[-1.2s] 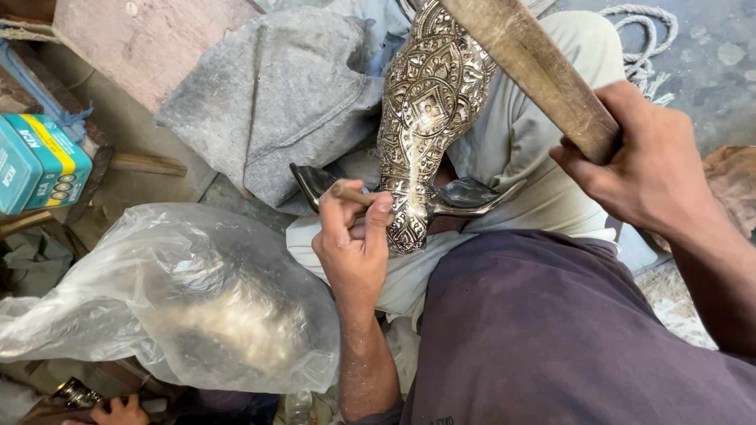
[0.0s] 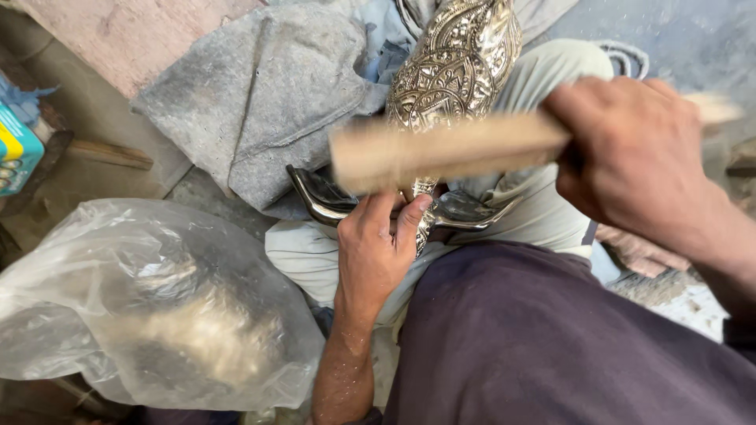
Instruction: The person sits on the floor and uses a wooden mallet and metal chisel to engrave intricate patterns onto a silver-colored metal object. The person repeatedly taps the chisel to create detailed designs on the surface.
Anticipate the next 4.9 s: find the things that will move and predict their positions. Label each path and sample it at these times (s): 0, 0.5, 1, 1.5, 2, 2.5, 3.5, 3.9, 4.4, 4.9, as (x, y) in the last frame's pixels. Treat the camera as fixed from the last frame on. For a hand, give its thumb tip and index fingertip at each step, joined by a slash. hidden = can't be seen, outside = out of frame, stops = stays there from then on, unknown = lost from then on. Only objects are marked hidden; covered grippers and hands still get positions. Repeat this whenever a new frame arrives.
wooden mallet stick: (508, 142) (561, 88) (536, 184) (514, 194) (537, 163) (495, 193) (554, 147) (517, 156) (526, 154) (572, 140)
small metal chisel: hidden (432, 163) (464, 160) (461, 167) (469, 162) (468, 173) (461, 166) (462, 167) (466, 174) (466, 167)
left hand: (425, 199)/(405, 182) (438, 182)/(430, 136) (447, 176)/(459, 146) (445, 179)/(464, 157) (457, 179)/(469, 148) (450, 180)/(468, 157) (441, 181)/(462, 152) (471, 185)/(463, 155) (465, 195)/(460, 164) (470, 188)/(467, 156)
right hand: (567, 133)/(563, 113) (552, 182)/(578, 156) (560, 214)/(570, 188) (547, 222)/(555, 198) (542, 212)/(550, 191) (531, 223)/(542, 199) (533, 210)/(544, 191) (537, 210)/(552, 189) (538, 224)/(538, 189) (531, 217)/(539, 194)

